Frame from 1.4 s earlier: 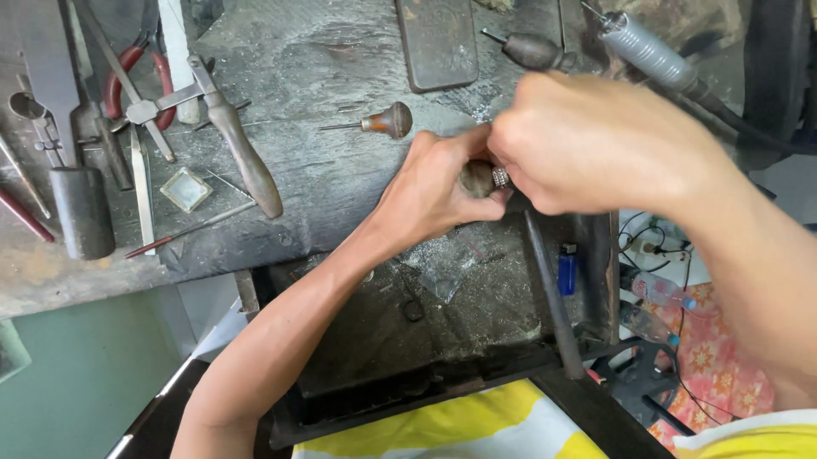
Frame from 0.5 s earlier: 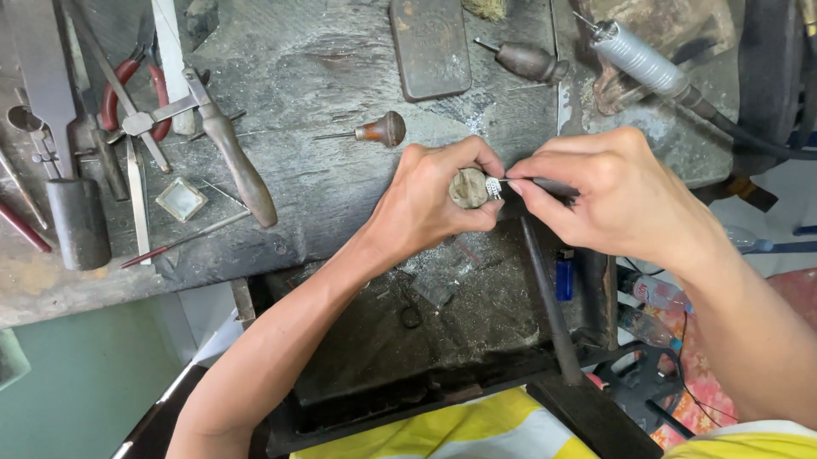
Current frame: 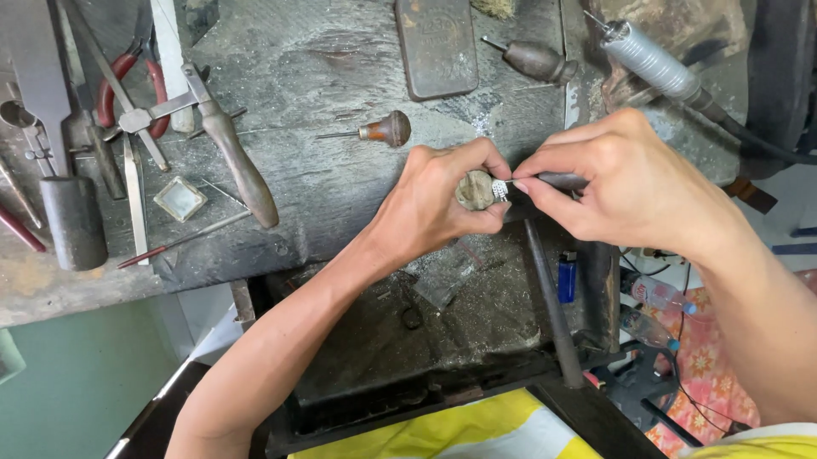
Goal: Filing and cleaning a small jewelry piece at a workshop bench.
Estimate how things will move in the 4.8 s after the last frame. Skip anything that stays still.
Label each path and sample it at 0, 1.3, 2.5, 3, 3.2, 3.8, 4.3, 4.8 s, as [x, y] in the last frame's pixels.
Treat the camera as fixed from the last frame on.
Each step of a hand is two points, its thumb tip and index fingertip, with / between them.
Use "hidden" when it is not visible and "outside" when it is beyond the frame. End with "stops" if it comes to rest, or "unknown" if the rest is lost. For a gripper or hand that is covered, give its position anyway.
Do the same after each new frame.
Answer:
graver with dark cylindrical handle: [557, 184] [549, 194] [549, 217] [563, 184] [559, 115] [485, 21] [531, 26] [531, 26]
left hand: [501, 208]/[498, 181] [501, 209]/[499, 185] [505, 205]/[509, 181] [507, 206]/[509, 184] [518, 205]/[511, 178] [515, 191]/[515, 169] [517, 193]/[517, 174] [512, 191]/[518, 180]
right hand: [522, 184]/[519, 186] [528, 188]/[532, 187] [540, 202]/[534, 188] [551, 170]/[565, 145] [556, 111]/[564, 80] [519, 4]/outside [568, 131]/[562, 113] [572, 66]/[560, 41]

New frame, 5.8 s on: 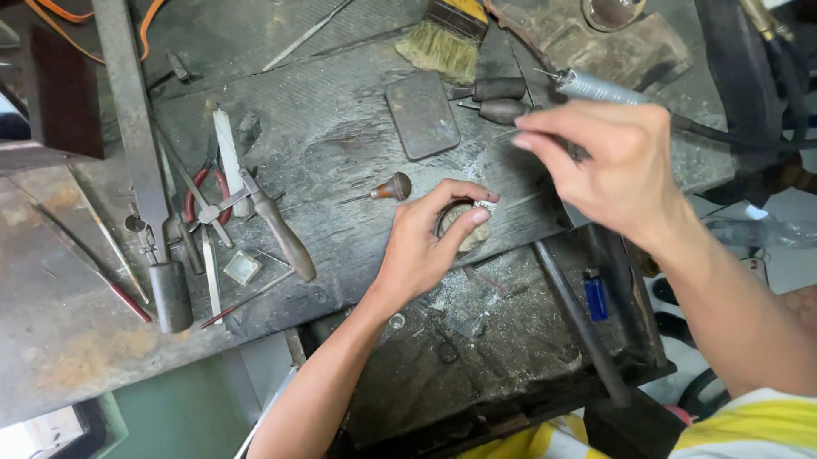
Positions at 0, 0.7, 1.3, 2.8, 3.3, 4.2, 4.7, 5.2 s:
slim metal file with dark handle: [176, 204] [176, 204] hidden [381, 360] [516, 245] [520, 241] [510, 241] [527, 226]
left hand: [485, 210]/[488, 200] [481, 216]/[481, 205] [485, 218]/[486, 202] [489, 211]/[500, 202] [497, 216]/[500, 203] [490, 214]/[498, 207] [489, 214]/[499, 209] [492, 214]/[505, 203]
right hand: [517, 137]/[521, 129] [358, 204]/[383, 191] [180, 277]/[183, 272] [442, 423]/[431, 411] [528, 278]/[528, 254] [534, 279]/[537, 261] [524, 275]/[525, 258] [536, 263]/[535, 243]

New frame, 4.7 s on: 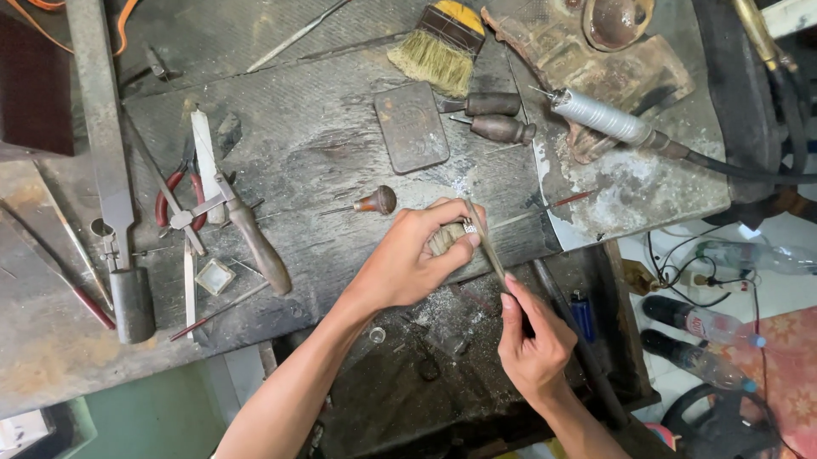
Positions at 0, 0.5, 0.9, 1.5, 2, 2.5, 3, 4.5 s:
slim metal file with dark handle: [495, 263] [515, 249] [493, 252] [509, 279] [513, 254] [482, 228] [514, 278] [512, 273]
left hand: [474, 237]/[484, 231] [476, 237]/[490, 226] [476, 237]/[490, 226] [478, 240]/[488, 232] [476, 241]/[491, 227] [478, 241]/[497, 220] [475, 239]/[482, 227] [472, 241]/[482, 230]
right hand: [508, 299]/[510, 281] [521, 288]/[521, 268] [507, 284]/[503, 264] [515, 307]/[518, 291] [523, 290]/[521, 271] [500, 264]/[495, 246] [526, 313]/[528, 296] [525, 306]/[526, 289]

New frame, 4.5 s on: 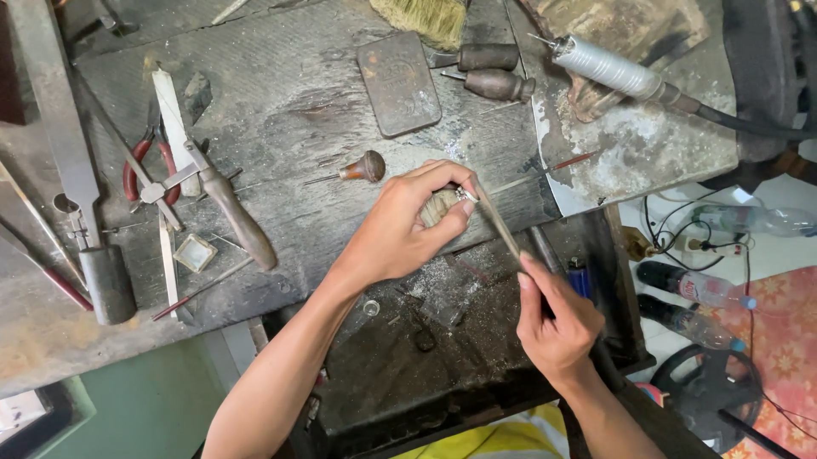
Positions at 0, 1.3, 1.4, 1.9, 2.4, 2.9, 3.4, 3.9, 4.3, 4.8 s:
slim metal file with dark handle: [508, 240] [477, 200] [470, 190] [490, 222] [504, 247] [489, 197] [502, 242] [492, 195] [495, 224] [510, 228]
right hand: [521, 275]/[523, 257] [501, 242]/[496, 223] [500, 234]/[494, 215] [512, 261]/[506, 242] [526, 279]/[521, 262] [515, 247]/[508, 224] [523, 282]/[522, 263] [519, 242]/[511, 221] [519, 258]/[511, 240] [532, 263]/[525, 245]

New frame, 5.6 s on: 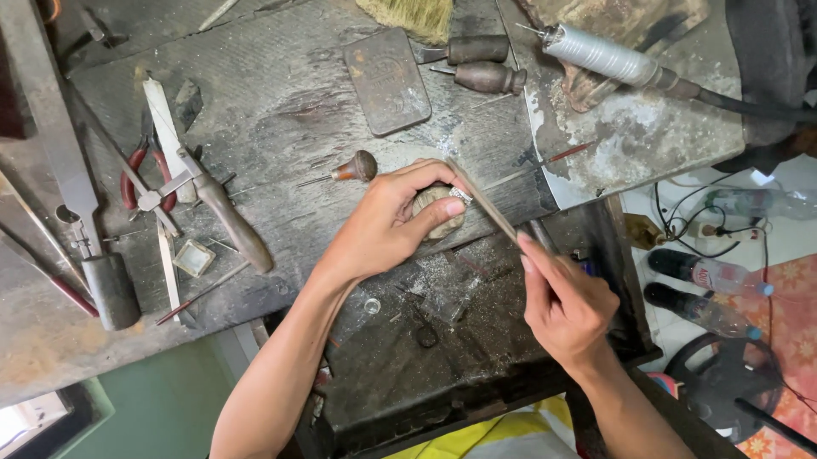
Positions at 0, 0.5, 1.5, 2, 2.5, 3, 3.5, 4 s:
slim metal file with dark handle: [499, 219] [474, 192] [505, 231] [503, 212] [474, 193] [510, 237] [488, 200] [466, 200]
right hand: [525, 255]/[515, 238] [511, 235]/[496, 213] [534, 260]/[521, 244] [534, 250]/[522, 232] [515, 236]/[498, 218] [540, 259]/[524, 244] [525, 234]/[510, 215] [516, 240]/[495, 223]

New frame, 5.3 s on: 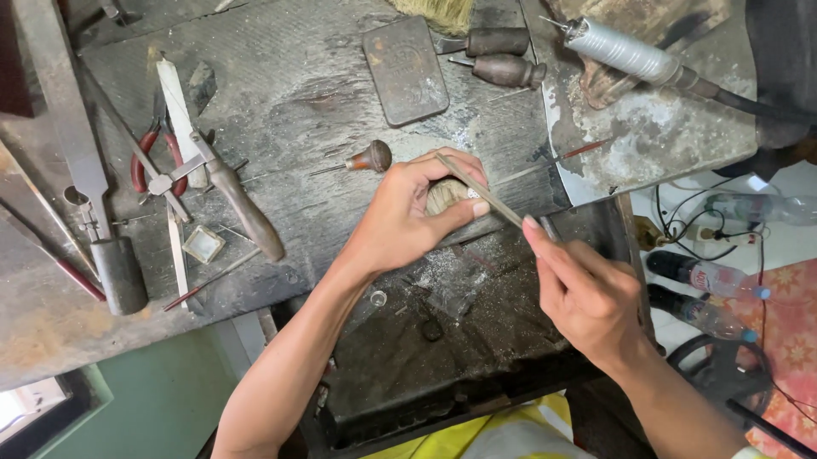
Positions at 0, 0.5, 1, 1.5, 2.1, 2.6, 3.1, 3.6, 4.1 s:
small silver ring: [472, 194] [473, 192] [476, 195] [472, 195] [473, 195] [457, 217] [415, 262] [406, 268] [416, 273]
slim metal file with dark handle: [503, 209] [527, 234] [491, 196] [494, 205] [501, 211] [508, 25] [323, 17] [330, 30] [330, 30]
yellow-handled paintbrush: [435, 11] [435, 11] [435, 11] [435, 11] [435, 11] [435, 11] outside outside hidden
left hand: [481, 208]/[491, 186] [480, 203]/[484, 186] [482, 205]/[483, 189] [484, 205]/[489, 187] [483, 205]/[486, 187] [470, 233]/[446, 199] [440, 274]/[396, 240] [435, 282]/[390, 251] [437, 285]/[401, 256]
right hand: [543, 244]/[525, 228] [561, 259]/[550, 250] [531, 230]/[525, 212] [536, 236]/[519, 221] [540, 241]/[529, 228] [553, 69]/[552, 49] [360, 14]/[360, 0] outside unknown

